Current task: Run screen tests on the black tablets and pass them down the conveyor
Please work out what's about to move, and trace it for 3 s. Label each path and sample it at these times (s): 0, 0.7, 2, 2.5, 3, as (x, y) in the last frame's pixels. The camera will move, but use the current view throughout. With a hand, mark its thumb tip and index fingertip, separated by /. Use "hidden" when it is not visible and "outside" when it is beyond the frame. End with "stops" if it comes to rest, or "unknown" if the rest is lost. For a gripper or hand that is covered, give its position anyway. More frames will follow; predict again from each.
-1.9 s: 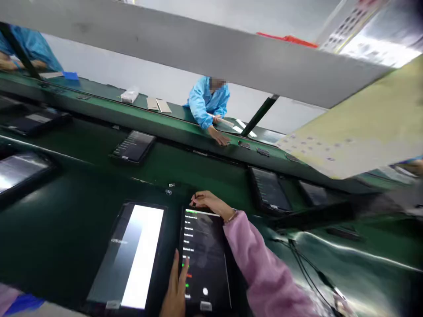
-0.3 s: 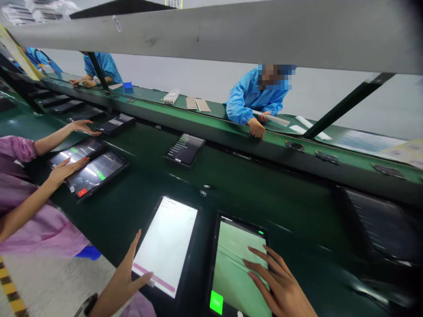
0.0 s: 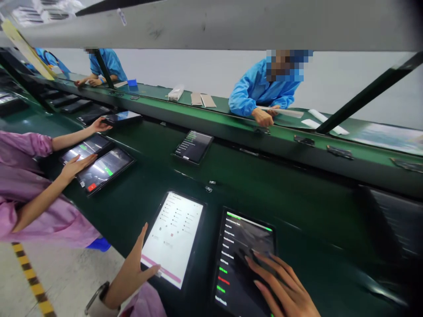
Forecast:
black tablet: (245, 264) (245, 264) (247, 270) (239, 221) (242, 233)
left hand: (157, 257)/(144, 225) (175, 250)/(188, 244) (232, 310)/(214, 257) (104, 190)/(117, 179) (196, 258)/(182, 220)
right hand: (259, 284)/(248, 263) (250, 307)/(228, 289) (240, 189)/(239, 195) (238, 204)/(235, 207) (266, 206)/(261, 203)

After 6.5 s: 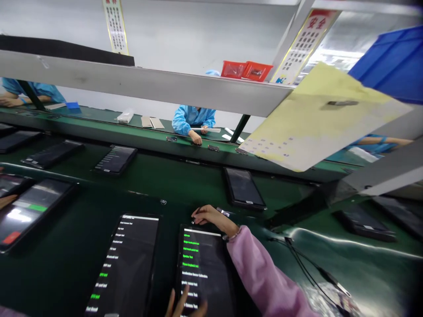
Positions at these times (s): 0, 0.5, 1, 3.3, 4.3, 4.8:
black tablet: (126, 266) (126, 266) (126, 266) (205, 273) (201, 271) (201, 271)
black tablet: (205, 271) (201, 275) (201, 271) (179, 173) stops
black tablet: (116, 159) (116, 159) (116, 159) (140, 163) (129, 206) (119, 246)
right hand: (193, 217)/(191, 218) (192, 220)/(190, 220) (193, 218)/(197, 222) (214, 301)/(200, 284) (185, 177)/(181, 176) (131, 209)/(135, 211)

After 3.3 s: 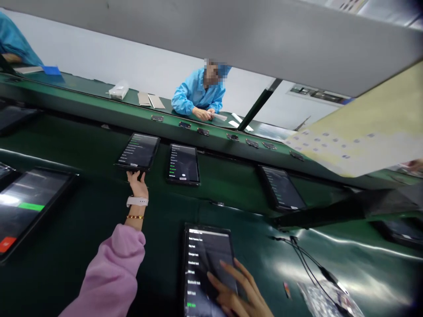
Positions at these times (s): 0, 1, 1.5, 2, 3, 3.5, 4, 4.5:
black tablet: (138, 151) (126, 212) (114, 273) (109, 280) (138, 299) (139, 281) (140, 269) (145, 274)
right hand: (223, 308)/(209, 293) (189, 168)/(185, 166) (128, 203)/(132, 205) (127, 213)/(132, 212) (248, 278)/(246, 260) (242, 234)/(242, 215) (216, 245)/(218, 219) (219, 245)/(222, 219)

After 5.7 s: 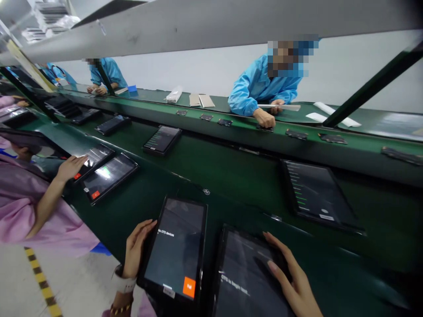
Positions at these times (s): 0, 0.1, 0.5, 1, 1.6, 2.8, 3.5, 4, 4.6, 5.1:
black tablet: (251, 277) (251, 277) (251, 277) (251, 277) (251, 277) (251, 277) (251, 277) (250, 288) (276, 268) (277, 265)
left hand: (146, 227)/(151, 222) (146, 227)/(151, 221) (146, 227)/(150, 222) (149, 233)/(152, 221) (161, 270)/(149, 235) (157, 261)/(158, 240) (185, 263)/(195, 245) unknown
right hand: (270, 259)/(269, 236) (269, 258)/(268, 236) (269, 258)/(268, 236) (269, 258)/(268, 236) (270, 258)/(268, 236) outside (264, 242)/(255, 234) (240, 213)/(241, 217) outside/(308, 309) (275, 301)/(288, 277)

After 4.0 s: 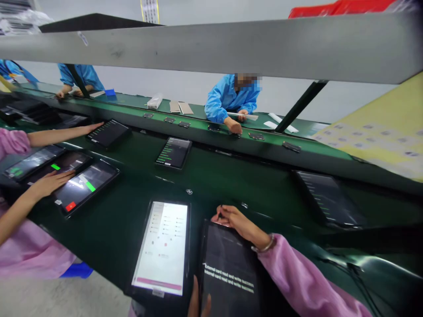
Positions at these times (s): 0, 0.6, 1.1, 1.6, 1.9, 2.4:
black tablet: (230, 271) (249, 251) (249, 246) (246, 214) (250, 176) (256, 177)
black tablet: (163, 247) (163, 247) (163, 243) (164, 240) (165, 247) (194, 259)
short black adapter cable: hidden (301, 298) (290, 309) (284, 267) (273, 219) (279, 228)
right hand: (218, 207)/(219, 211) (284, 285)/(271, 277) (250, 278)/(257, 256) (241, 248)/(270, 222) (249, 198)/(281, 191) (273, 211)/(266, 201)

